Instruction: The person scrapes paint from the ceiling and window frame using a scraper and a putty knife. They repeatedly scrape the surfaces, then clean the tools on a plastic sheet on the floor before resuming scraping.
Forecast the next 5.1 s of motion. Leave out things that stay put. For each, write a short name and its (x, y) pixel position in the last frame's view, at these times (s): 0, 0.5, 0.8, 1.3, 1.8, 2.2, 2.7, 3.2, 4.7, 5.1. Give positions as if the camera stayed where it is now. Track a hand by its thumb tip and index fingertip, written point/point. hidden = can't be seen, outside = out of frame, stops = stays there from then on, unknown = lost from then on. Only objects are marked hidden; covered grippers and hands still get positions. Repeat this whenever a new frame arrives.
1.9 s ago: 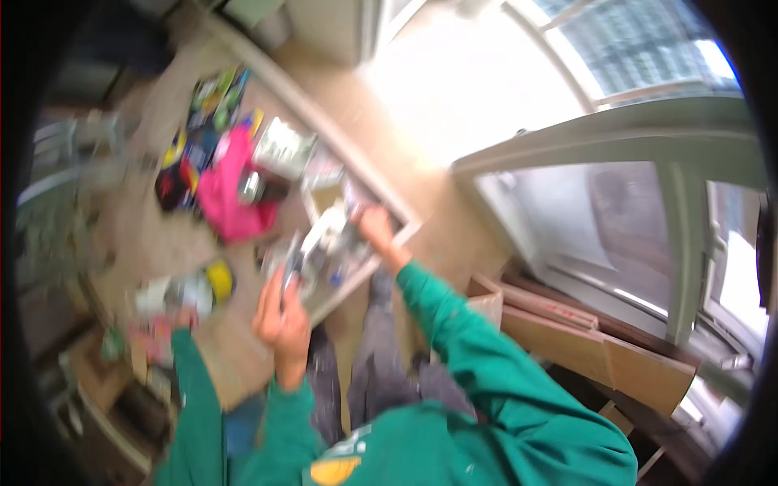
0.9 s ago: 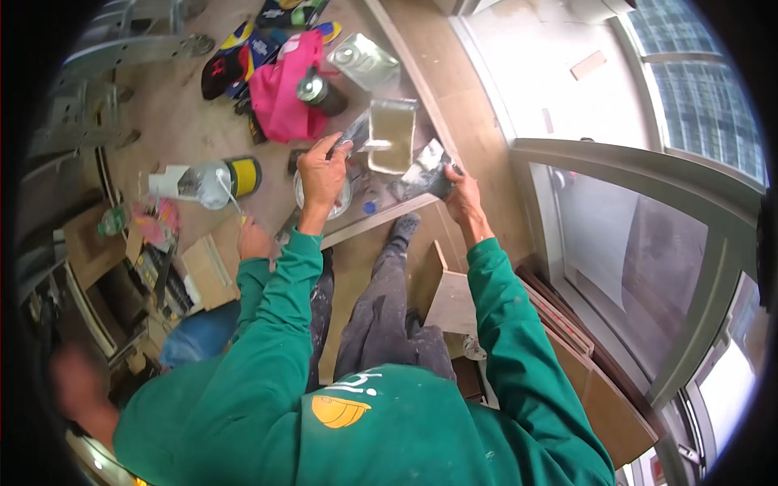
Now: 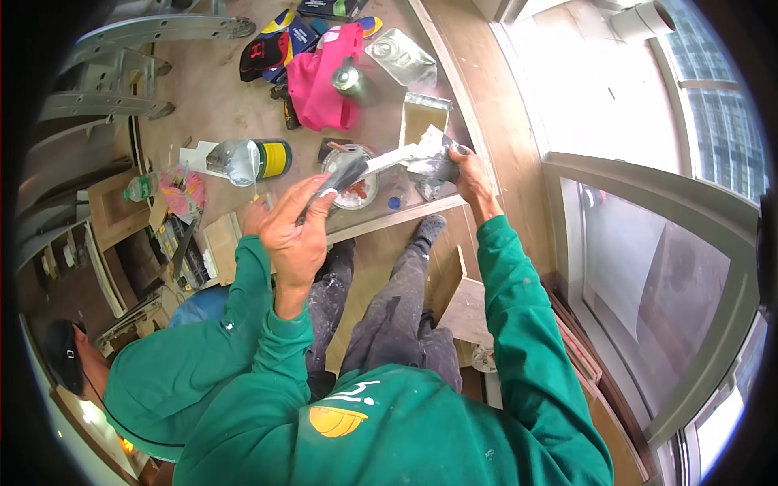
wide metal scraper blade with black grip: (340, 174) (360, 161) (412, 104) (395, 159) (540, 401) (501, 479) (543, 466) (619, 454) hidden hidden
wide metal scraper blade with black grip: (434, 158) (437, 155) (440, 162) (446, 177) (523, 467) outside outside (620, 484) (603, 399) (633, 373)
putty-coated mixing stick: (385, 160) (379, 156) (411, 98) (414, 116) (416, 133) (416, 133) (416, 133) (416, 133) hidden hidden
left hand: (333, 192)/(323, 174) (357, 168)/(351, 155) (397, 114)/(397, 110) (375, 144)/(381, 139) (508, 399)/(538, 395) outside/(519, 478) (549, 471)/(561, 463) (634, 452)/(641, 441) unknown
right hand: (449, 147)/(447, 143) (455, 149)/(445, 145) (451, 151)/(440, 148) (456, 195)/(444, 178) (509, 462)/(502, 481) outside outside outside (614, 397)/(608, 401) (636, 367)/(637, 377)

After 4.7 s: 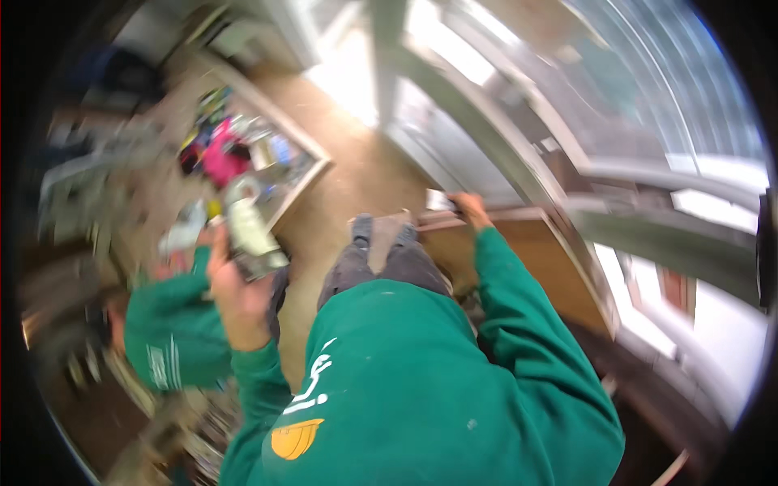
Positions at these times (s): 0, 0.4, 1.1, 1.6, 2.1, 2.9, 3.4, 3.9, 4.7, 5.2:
wide metal scraper blade with black grip: (253, 238) (251, 259) (248, 265) (206, 232) (228, 151) (326, 89) (407, 28) (411, 40) (393, 122) (304, 124)
wide metal scraper blade with black grip: (441, 202) (467, 177) (459, 166) (419, 135) (320, 103) (428, 132) (438, 86) hidden hidden hidden
left hand: (216, 222)/(235, 205) (213, 253)/(234, 242) (213, 274)/(224, 260) (175, 244)/(179, 225) (187, 165)/(199, 149) (265, 76)/(284, 67) outside/(369, 3) (350, 4)/(378, 3) (365, 118)/(363, 99) (271, 131)/(290, 122)
right hand: (450, 194)/(454, 203) (464, 171)/(472, 176) (454, 157)/(461, 164) (434, 135)/(425, 125) (336, 109)/(327, 105) (455, 166)/(442, 127) (440, 148)/(425, 100) unknown

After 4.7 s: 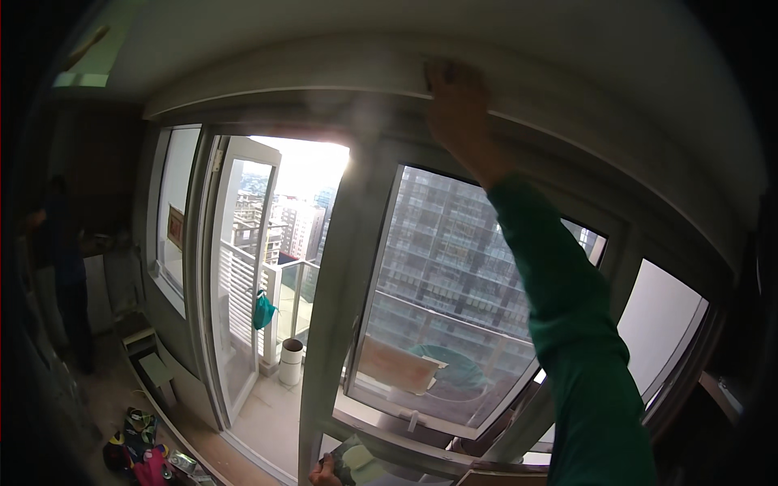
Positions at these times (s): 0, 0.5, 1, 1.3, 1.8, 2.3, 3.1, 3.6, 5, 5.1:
wide metal scraper blade with black grip: (355, 462) (295, 470) (297, 471) (290, 474) (292, 472) (295, 470) outside outside outside outside
wide metal scraper blade with black grip: (441, 73) (417, 46) (383, 55) (393, 41) (364, 71) (365, 47) (322, 269) (317, 406) outside outside
left hand: (337, 463)/(330, 453) (271, 473)/(281, 469) (272, 472)/(281, 469) (266, 479)/(271, 476) unknown
right hand: (439, 97)/(433, 65) (401, 55)/(407, 36) (376, 72)/(378, 58) (377, 49)/(383, 36) (361, 82)/(351, 70) (363, 53)/(362, 50) unknown

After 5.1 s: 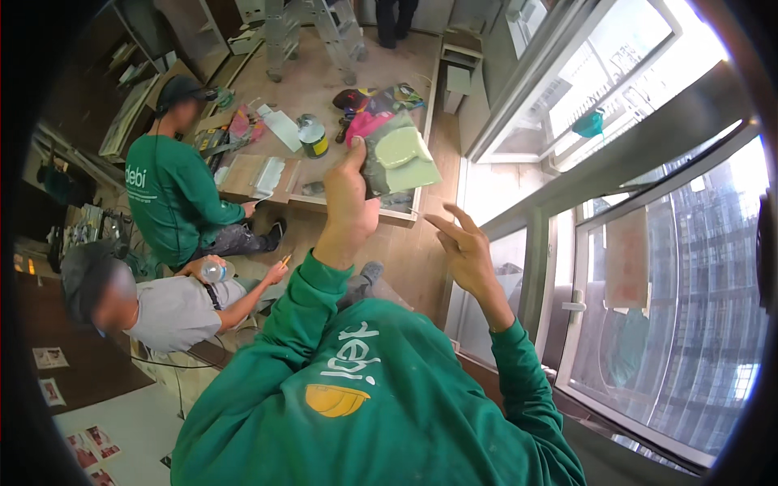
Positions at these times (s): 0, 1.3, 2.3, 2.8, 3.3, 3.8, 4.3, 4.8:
wide metal scraper blade with black grip: (396, 158) (418, 238) (387, 311) (439, 268) (464, 224) (460, 194) (478, 203) (438, 197)
wide metal scraper blade with black grip: (442, 224) (476, 315) (415, 375) (450, 325) (507, 276) (486, 306) (511, 279) (560, 211)
left hand: (358, 138)/(376, 137) (382, 217)/(397, 213) (382, 282)/(398, 284) (425, 254)/(447, 257) (451, 187)/(465, 191) (456, 150)/(473, 166) (482, 163)/(495, 176) (434, 162)/(445, 171)
right hand: (453, 220)/(448, 200) (489, 313)/(482, 304) (418, 397)/(423, 392) (428, 346)/(432, 338) (504, 300)/(503, 272) (479, 326)/(487, 317) (501, 297)/(525, 292) (559, 195)/(557, 197)

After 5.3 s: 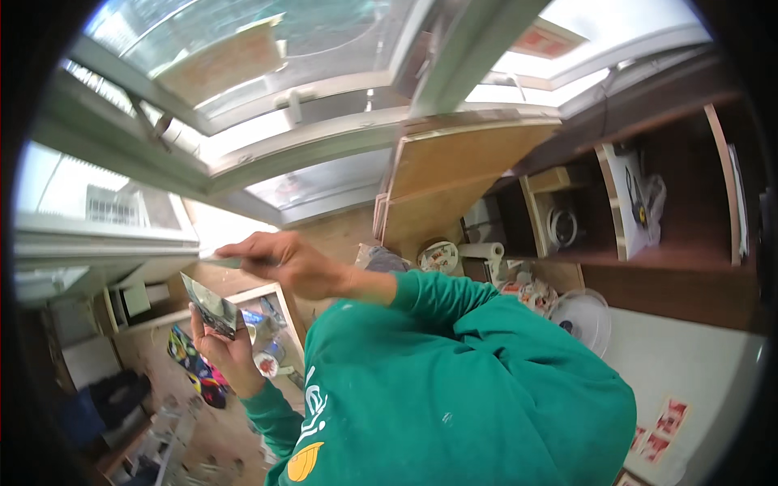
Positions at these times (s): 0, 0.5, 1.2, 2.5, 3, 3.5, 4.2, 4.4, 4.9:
wide metal scraper blade with black grip: (210, 306) (181, 240) (190, 186) (219, 249) (235, 225) (208, 262) (216, 295) (226, 308) (221, 313)
wide metal scraper blade with black grip: (229, 260) (284, 235) (289, 153) hidden hidden hidden hidden hidden hidden
left hand: (192, 310)/(197, 294) (160, 247)/(169, 233) (146, 196)/(156, 182) (193, 263)/(196, 252) (230, 241)/(213, 233) (204, 283)/(212, 274) (232, 302)/(215, 299) (245, 312)/(223, 308) (212, 327)/(210, 305)
right hand: (243, 270)/(222, 255) (300, 245)/(283, 231) (326, 170)/(275, 170) unknown

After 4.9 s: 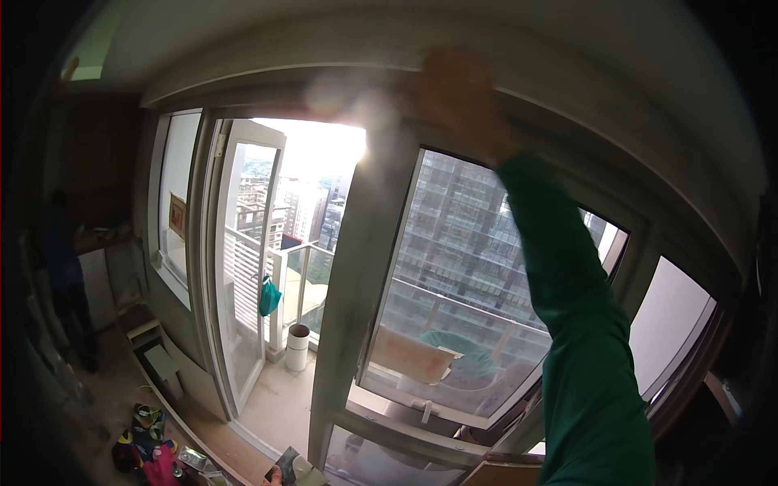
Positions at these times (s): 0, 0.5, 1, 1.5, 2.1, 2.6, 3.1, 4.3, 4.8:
wide metal scraper blade with black grip: (295, 469) (266, 460) (259, 476) (342, 347) (369, 355) (396, 352) (346, 408) (337, 419) (317, 436)
wide metal scraper blade with black grip: (442, 67) (392, 19) (310, 215) (416, 329) (433, 380) (418, 391) (627, 167) (463, 55) (515, 91)
left hand: (280, 467)/(291, 458) (269, 463)/(277, 457) (232, 466)/(238, 460) (312, 332)/(326, 328) (342, 339)/(350, 338) (372, 340)/(376, 342) (321, 394)/(328, 391) (312, 406)/(321, 409) (291, 429)/(300, 425)
right hand: (430, 78)/(438, 61) (384, 12)/(390, 17) (311, 206)/(311, 206) (434, 338)/(426, 322) (439, 385)/(430, 371) (427, 411)/(418, 396) (630, 199)/(633, 163) (454, 73)/(458, 74) (502, 105)/(502, 84)

